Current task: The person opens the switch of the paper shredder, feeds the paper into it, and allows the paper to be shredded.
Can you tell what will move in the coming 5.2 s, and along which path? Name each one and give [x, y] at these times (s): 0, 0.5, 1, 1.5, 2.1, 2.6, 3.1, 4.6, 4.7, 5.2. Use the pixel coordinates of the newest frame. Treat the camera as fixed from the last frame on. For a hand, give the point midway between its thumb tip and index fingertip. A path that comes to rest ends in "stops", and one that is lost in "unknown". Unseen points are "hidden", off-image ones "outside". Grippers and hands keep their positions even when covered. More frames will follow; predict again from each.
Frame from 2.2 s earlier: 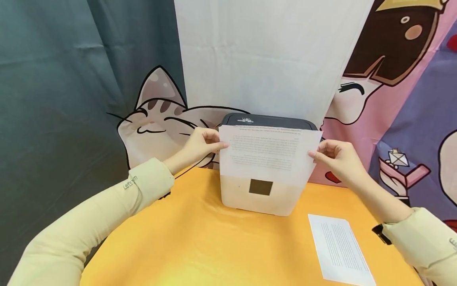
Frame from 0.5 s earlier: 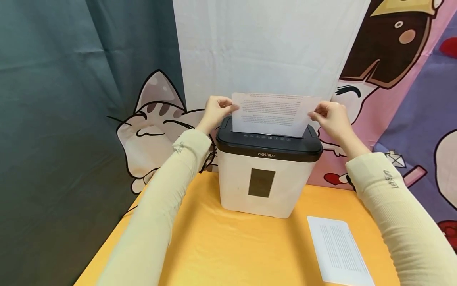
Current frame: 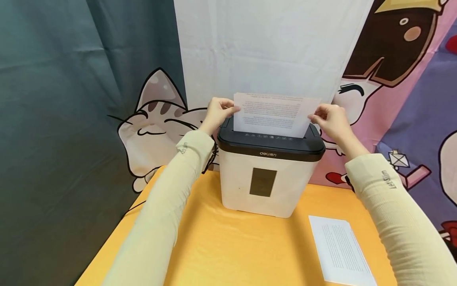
printed white paper: [274, 115] [272, 120] [270, 124] [271, 126] [269, 130] [269, 134] hidden hidden hidden hidden
left hand: [239, 107] [239, 113] [236, 119] [236, 121] [239, 121] [238, 121] [237, 121] [228, 161] [231, 167] [244, 196]
right hand: [312, 117] [309, 123] [305, 127] [304, 129] [303, 129] [302, 128] [304, 129] [330, 165] [332, 169] [348, 192]

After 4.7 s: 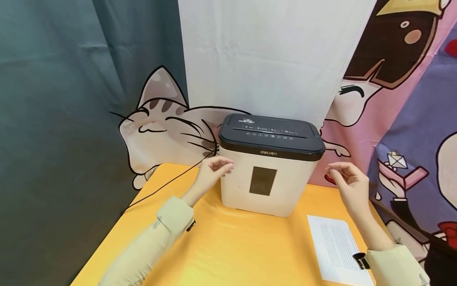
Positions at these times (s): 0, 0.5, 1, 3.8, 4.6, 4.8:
left hand: [232, 165] [245, 194] [251, 207] [308, 245] [297, 237] [295, 235]
right hand: [332, 169] [347, 192] [348, 213] unknown

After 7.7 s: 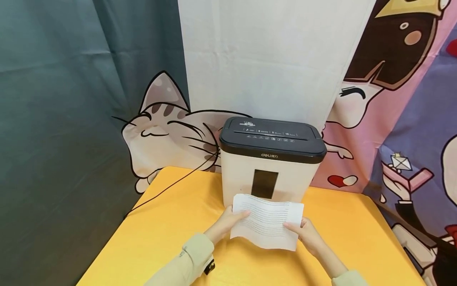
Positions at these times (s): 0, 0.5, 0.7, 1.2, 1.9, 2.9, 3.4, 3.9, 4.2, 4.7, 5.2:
printed white paper: [266, 222] [267, 214] [267, 211] [268, 197] [271, 182] [274, 143] [276, 123] [276, 109] [279, 113] stops
left hand: [249, 212] [247, 207] [246, 202] [246, 188] [246, 172] [233, 136] [234, 115] [238, 100] [243, 104] stops
right hand: [284, 222] [286, 214] [285, 210] [288, 195] [294, 182] [306, 145] [313, 126] [312, 113] [313, 115] stops

